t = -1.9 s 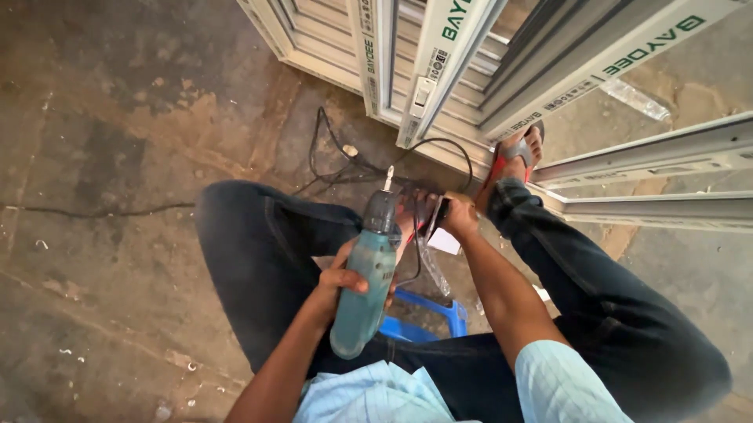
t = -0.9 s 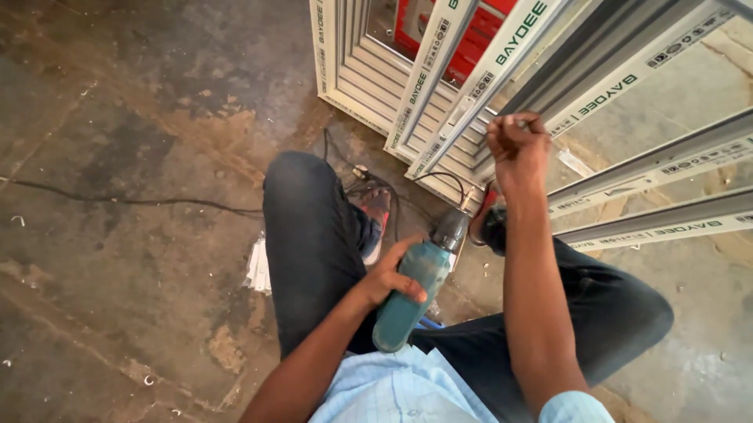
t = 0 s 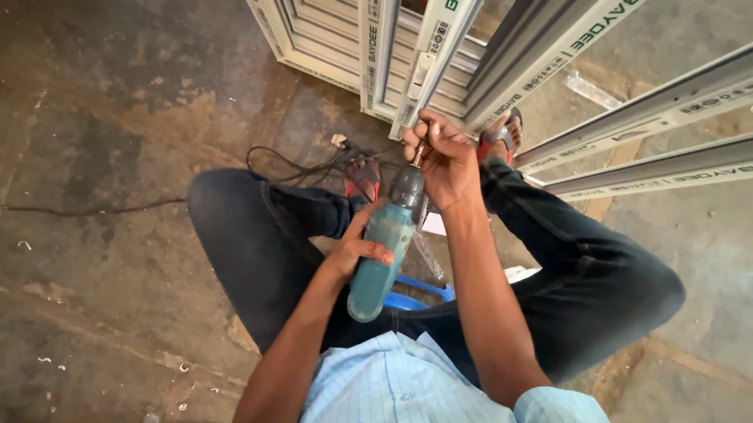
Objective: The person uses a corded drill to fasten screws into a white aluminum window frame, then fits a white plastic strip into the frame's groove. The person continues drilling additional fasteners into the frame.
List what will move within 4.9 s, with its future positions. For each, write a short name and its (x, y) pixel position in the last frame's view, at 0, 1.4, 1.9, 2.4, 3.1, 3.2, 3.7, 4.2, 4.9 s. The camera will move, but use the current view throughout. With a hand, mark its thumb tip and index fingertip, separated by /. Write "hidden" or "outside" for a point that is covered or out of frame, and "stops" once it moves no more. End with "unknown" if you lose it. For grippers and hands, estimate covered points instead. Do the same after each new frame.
teal corded drill: (385, 247) (388, 247) (387, 240) (374, 208) (389, 187) (388, 188) (388, 178) stops
small metal screw: (424, 139) (430, 143) (436, 134) (402, 89) (403, 81) hidden hidden hidden hidden
left hand: (379, 254)/(384, 205) (385, 255)/(404, 207) (389, 243)/(401, 193) (372, 205)/(390, 174) (405, 175)/(401, 157) (407, 184)/(400, 156) (412, 175)/(398, 142) (411, 175)/(403, 142) (412, 171)/(406, 143)
right hand: (435, 127)/(424, 115) (436, 134)/(425, 127) (440, 132)/(425, 124) (399, 215)/(399, 181) (371, 247)/(393, 207) (376, 247)/(397, 210) (377, 239)/(402, 210) (380, 237)/(403, 209) (381, 233)/(406, 207)

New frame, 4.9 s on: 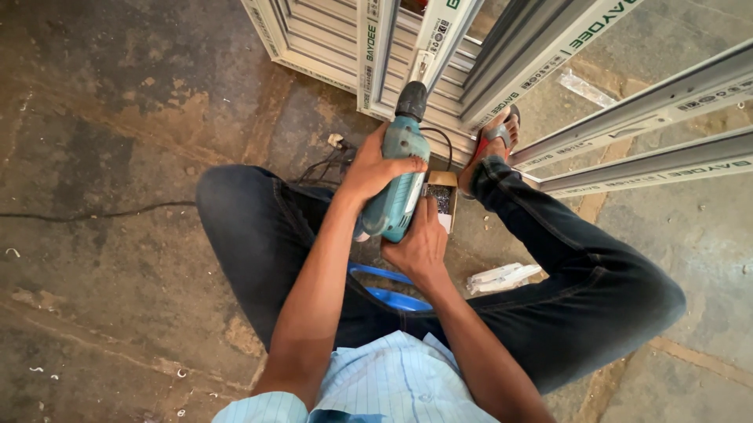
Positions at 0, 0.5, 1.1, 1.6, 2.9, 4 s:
teal corded drill: (399, 170) (402, 171) (401, 176) (403, 174) (411, 195) (413, 198)
small metal screw: hidden hidden (431, 72) (434, 70) (440, 90) (442, 91)
left hand: (423, 168)/(414, 139) (386, 94)/(375, 76) (434, 68)/(420, 49) (436, 73)/(418, 51) stops
right hand: (388, 231)/(413, 205) (389, 229)/(413, 202) (386, 228)/(414, 194) (386, 229)/(413, 194) (379, 237)/(399, 213) (382, 238)/(395, 217)

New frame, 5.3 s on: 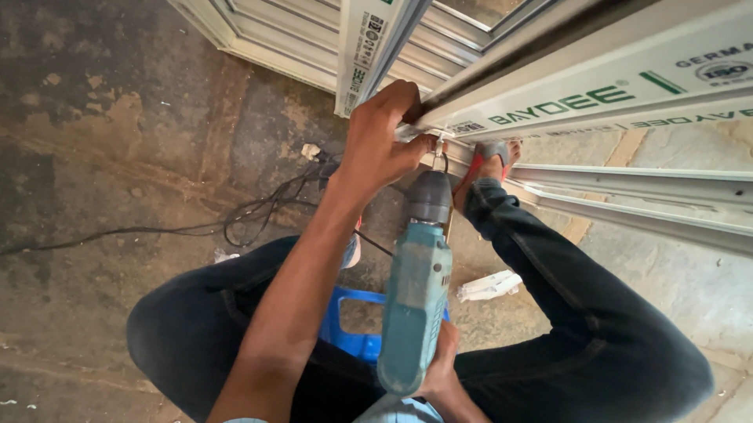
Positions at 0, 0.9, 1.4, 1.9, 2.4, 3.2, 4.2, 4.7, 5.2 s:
teal corded drill: (418, 288) (414, 287) (416, 285) (415, 284) (415, 283) (419, 280) (471, 280) (556, 353) (533, 345)
left hand: (433, 140)/(413, 116) (433, 139)/(411, 116) (433, 142)/(411, 115) (429, 138)/(409, 115) (427, 137)/(407, 114) (432, 142)/(409, 117) (398, 142)/(367, 127) (429, 231)/(427, 224) (441, 213)/(435, 209)
right hand: (386, 354)/(399, 326) (381, 355)/(395, 325) (383, 357)/(398, 323) (383, 354)/(398, 321) (382, 359)/(399, 321) (385, 353)/(400, 318) (457, 367)/(456, 333) (524, 415)/(525, 366) (507, 417)/(501, 380)

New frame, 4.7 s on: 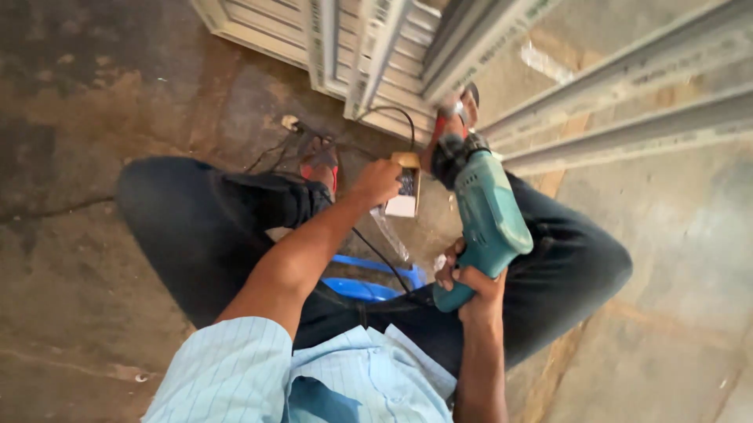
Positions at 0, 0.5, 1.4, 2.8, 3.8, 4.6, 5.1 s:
teal corded drill: (486, 214) (472, 222) (462, 195) (438, 171) (405, 180) (390, 180) (381, 179)
left hand: (397, 180)/(396, 175) (412, 176)/(407, 174) (416, 173)/(412, 170) (375, 75)/(384, 88) (370, 96)/(374, 96) (374, 96)/(378, 93) (380, 91)/(381, 90)
right hand: (460, 272)/(463, 235) (447, 278)/(444, 255) (444, 246)/(438, 227) (435, 249)/(442, 227) (408, 250)/(412, 227) (397, 244)/(401, 216) (387, 239)/(404, 219)

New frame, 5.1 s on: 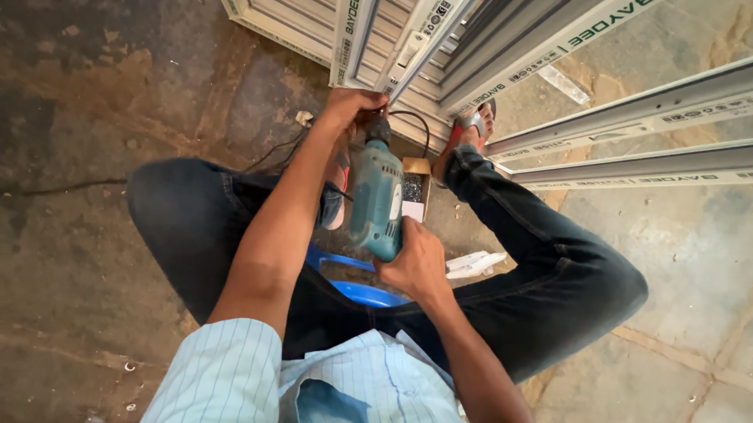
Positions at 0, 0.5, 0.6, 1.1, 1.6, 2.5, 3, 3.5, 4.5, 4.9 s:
teal corded drill: (378, 192) (373, 185) (374, 181) (370, 181) (373, 180) (388, 178) (388, 175) (390, 172) stops
small metal screw: (384, 108) (383, 101) (387, 94) (387, 93) (389, 93) hidden hidden hidden hidden hidden
left hand: (383, 98)/(384, 97) (385, 88)/(388, 93) (384, 83)/(388, 90) (386, 85)/(391, 89) (385, 90)/(393, 93) (404, 194)/(374, 185) (402, 190)/(374, 180) (400, 188)/(374, 171) stops
right hand: (378, 254)/(398, 235) (375, 244)/(396, 222) (377, 239)/(396, 215) (373, 240)/(392, 209) (375, 243)/(396, 215) (382, 240)/(403, 213) (384, 237)/(403, 217) (381, 232)/(403, 214) stops

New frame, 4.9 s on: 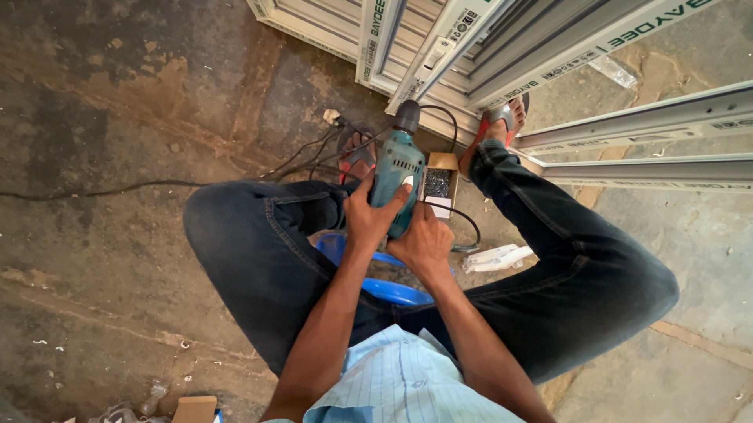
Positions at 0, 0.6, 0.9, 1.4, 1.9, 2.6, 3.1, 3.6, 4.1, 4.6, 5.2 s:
teal corded drill: (400, 168) (398, 166) (398, 167) (395, 166) (398, 165) (400, 166) (400, 163) (401, 169) (398, 185) (267, 214) outside
left hand: (408, 186)/(387, 170) (405, 186)/(384, 168) (405, 187)/(383, 169) (403, 185)/(385, 171) (404, 186)/(383, 172) (406, 185)/(386, 172) (407, 184)/(387, 175) (410, 192)/(387, 179) (415, 207)/(402, 189) (294, 238)/(245, 200) (34, 332)/outside
right hand: (396, 227)/(414, 213) (388, 227)/(411, 213) (391, 228)/(412, 215) (392, 228)/(411, 213) (391, 228)/(413, 213) (399, 230)/(418, 210) (403, 230)/(416, 212) (403, 233)/(417, 213) (405, 246)/(418, 218) (388, 292)/(394, 240) (406, 258)/(422, 206)

